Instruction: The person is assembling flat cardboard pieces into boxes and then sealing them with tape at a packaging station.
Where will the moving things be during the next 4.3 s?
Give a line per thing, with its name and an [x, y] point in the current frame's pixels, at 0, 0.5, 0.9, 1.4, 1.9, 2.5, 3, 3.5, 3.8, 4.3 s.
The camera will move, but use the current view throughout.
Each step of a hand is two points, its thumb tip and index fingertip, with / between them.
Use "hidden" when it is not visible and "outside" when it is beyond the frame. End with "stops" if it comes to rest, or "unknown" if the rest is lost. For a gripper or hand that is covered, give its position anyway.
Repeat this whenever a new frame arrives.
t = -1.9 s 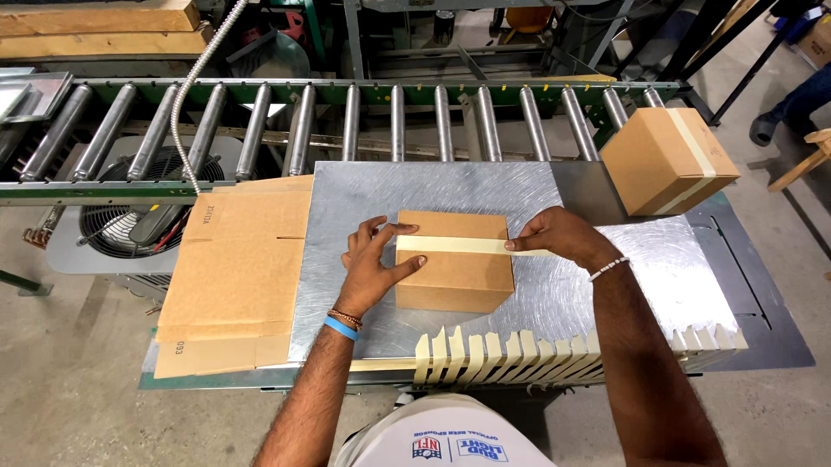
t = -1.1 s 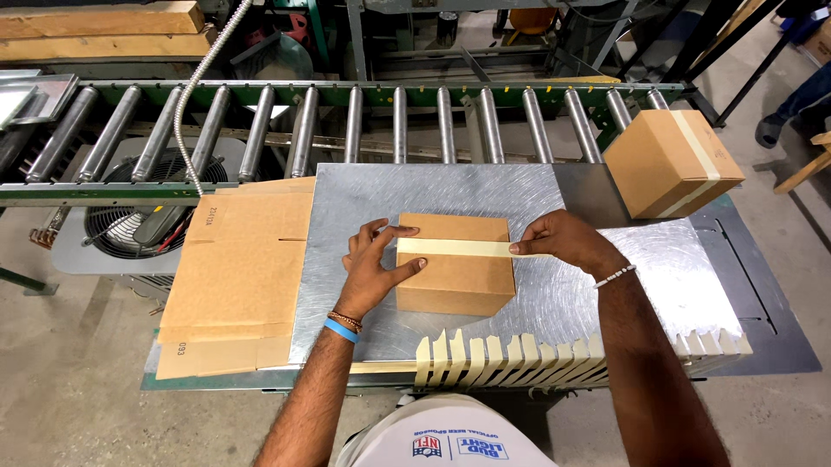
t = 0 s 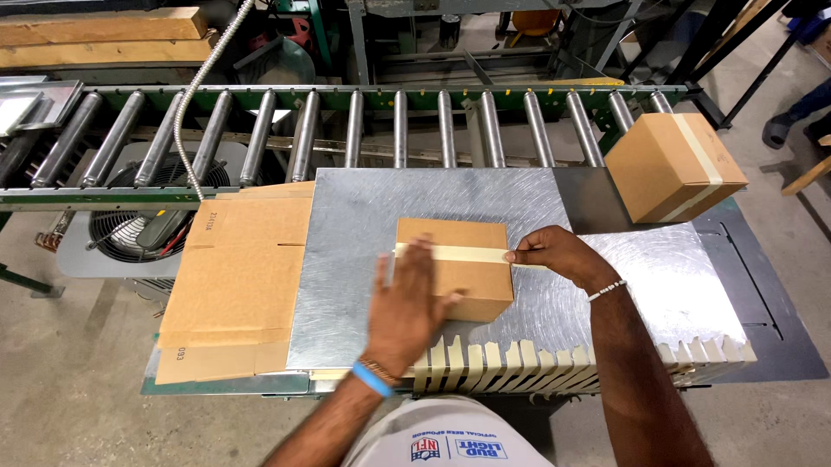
small taped cardboard box: [453, 267] [452, 269] [449, 267] [455, 270] [455, 269] [444, 282] [441, 268] [557, 229] [595, 188] [609, 173]
masking tape strip: [467, 254] [465, 254] [443, 253] [469, 255] [470, 254] [454, 271] [450, 259] [565, 206] [606, 162] [624, 145]
left hand: [463, 293]/[431, 248] [445, 297]/[439, 248] [513, 299]/[496, 249] [426, 278]/[411, 238] [424, 279]/[411, 238] [389, 262]/[388, 255] [438, 260]/[389, 253] [516, 260]/[507, 246] [506, 278]/[510, 275] [400, 279]/[419, 279]
right hand: [505, 259]/[516, 262] [507, 260]/[518, 270] [506, 260]/[519, 270] [508, 256]/[487, 267] [496, 274]/[486, 279] [481, 313]/[503, 240] [477, 302]/[473, 263] [536, 277]/[550, 226] [569, 220]/[596, 175] [585, 204]/[616, 162]

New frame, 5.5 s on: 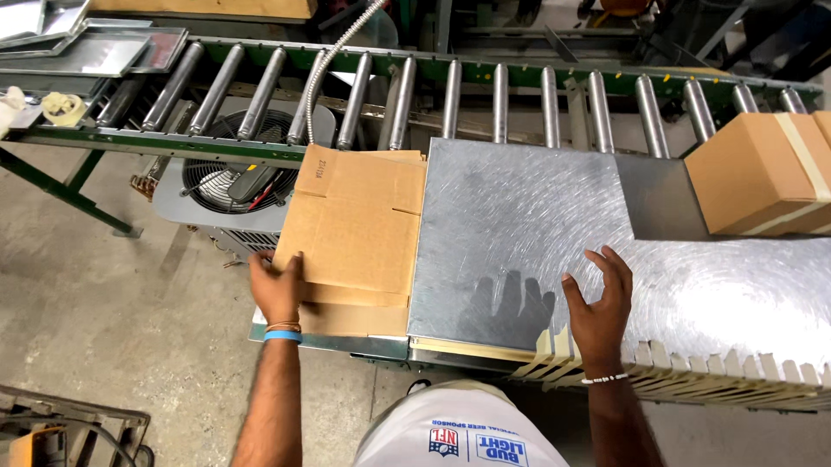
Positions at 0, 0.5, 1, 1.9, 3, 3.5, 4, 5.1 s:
cardboard box with printed stamp: [351, 227] [315, 218] [532, 287] [614, 218] [576, 224] [578, 224] [590, 222] [589, 224]
left hand: [299, 255]/[276, 253] [208, 256]/[208, 250] [407, 232]/[423, 235] [548, 199]/[520, 174] [548, 211]/[534, 169] [571, 268]/[570, 187] stops
right hand: [566, 276]/[586, 254] [595, 283]/[635, 255] [621, 316]/[626, 297] [656, 254]/[704, 179] [609, 211]/[643, 162] [608, 224]/[601, 180] [610, 295]/[612, 289] [545, 325]/[544, 326]

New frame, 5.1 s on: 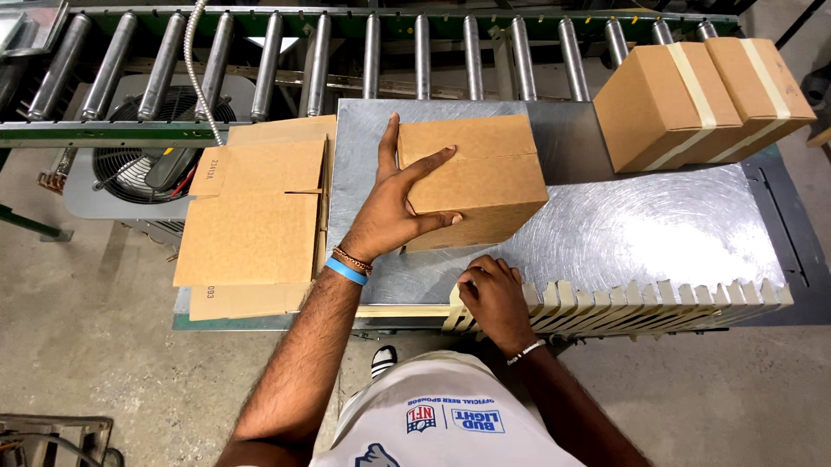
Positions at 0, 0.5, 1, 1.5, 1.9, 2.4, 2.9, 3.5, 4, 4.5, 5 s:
masking tape strip: [456, 306] [455, 308] [469, 322] [456, 339] [465, 269] [468, 216] [437, 218] [420, 189] [452, 151] [449, 148] [448, 131]
left hand: [461, 224]/[454, 146] [462, 224]/[455, 147] [460, 223]/[452, 154] [457, 224]/[449, 155] [461, 223]/[454, 146] [454, 209]/[449, 149] [449, 142]/[448, 149] [436, 121]/[433, 127] [437, 157]/[435, 148] [428, 182]/[427, 184] [377, 168]/[375, 165]
right hand: [464, 283]/[463, 284] [460, 299]/[459, 295] [468, 319]/[458, 303] [492, 328]/[490, 304] [527, 164]/[538, 131] [484, 122]/[492, 91] [467, 127]/[483, 83] [454, 121]/[452, 95] [498, 95]/[507, 77] [474, 123]/[518, 73] [495, 114]/[540, 80]

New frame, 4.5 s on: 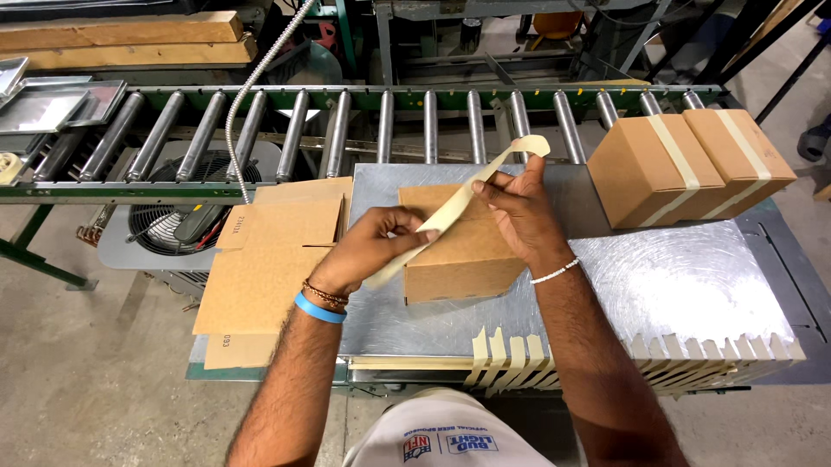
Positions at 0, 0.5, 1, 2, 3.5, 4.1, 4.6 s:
masking tape strip: [452, 208] [451, 193] [460, 198] [464, 203] [476, 199] [495, 208] [495, 207]
left hand: [434, 237]/[434, 239] [388, 224]/[386, 221] [389, 218]/[385, 211] [391, 215]/[389, 214] [433, 231]/[429, 198] stops
right hand: [476, 185]/[514, 142] [494, 177]/[534, 148] [514, 185]/[537, 150] [519, 195]/[536, 156] [511, 195]/[537, 158] [562, 196]/[567, 202] [560, 194]/[566, 201]

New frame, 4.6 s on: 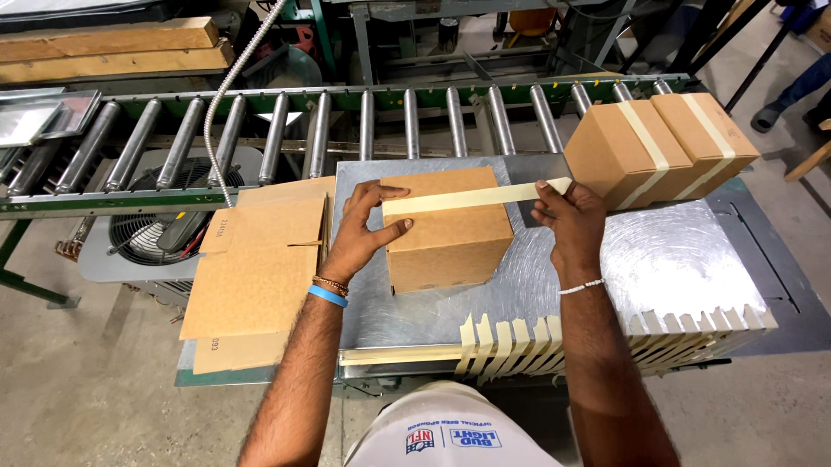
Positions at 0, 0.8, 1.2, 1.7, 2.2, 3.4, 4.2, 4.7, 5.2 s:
masking tape strip: [475, 197] [472, 193] [470, 196] [471, 200] [467, 201] [461, 201] [450, 203] [457, 202] [458, 202]
left hand: [413, 226]/[407, 191] [410, 225]/[404, 192] [410, 226]/[404, 193] [411, 226]/[405, 193] [409, 226]/[403, 193] [405, 224]/[399, 193] [409, 237]/[400, 191] [408, 224]/[401, 192] [391, 200]/[368, 169]
right hand: [537, 182]/[543, 188] [535, 173]/[542, 182] [536, 175]/[544, 186] [532, 185]/[541, 197] [501, 210]/[514, 222] [504, 228]/[497, 230] [400, 233]/[403, 203] [493, 205]/[491, 208] [495, 187]/[493, 219]

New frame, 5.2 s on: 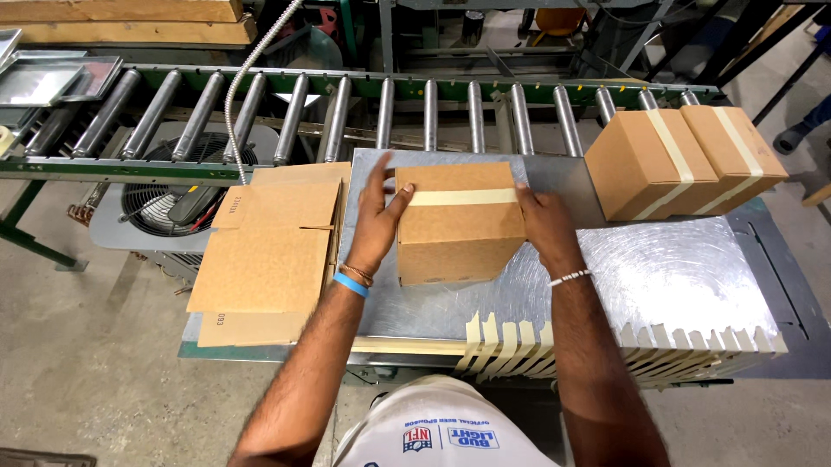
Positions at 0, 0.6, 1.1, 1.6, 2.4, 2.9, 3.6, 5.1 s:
cardboard box with printed stamp: [458, 222] [488, 218] [490, 238] [485, 238] stops
left hand: [411, 188]/[390, 155] [420, 242]/[413, 208] [424, 265]/[417, 243] [461, 237]/[420, 203] [462, 239]/[435, 209] [474, 258]/[462, 224] [480, 275]/[461, 223] [477, 273]/[460, 222]
right hand: [516, 184]/[511, 217] [562, 241]/[549, 219] [543, 252]/[544, 229] [533, 240]/[522, 207] [527, 192]/[535, 157] [496, 238]/[508, 205] [499, 321]/[496, 305] [473, 315]/[475, 310]

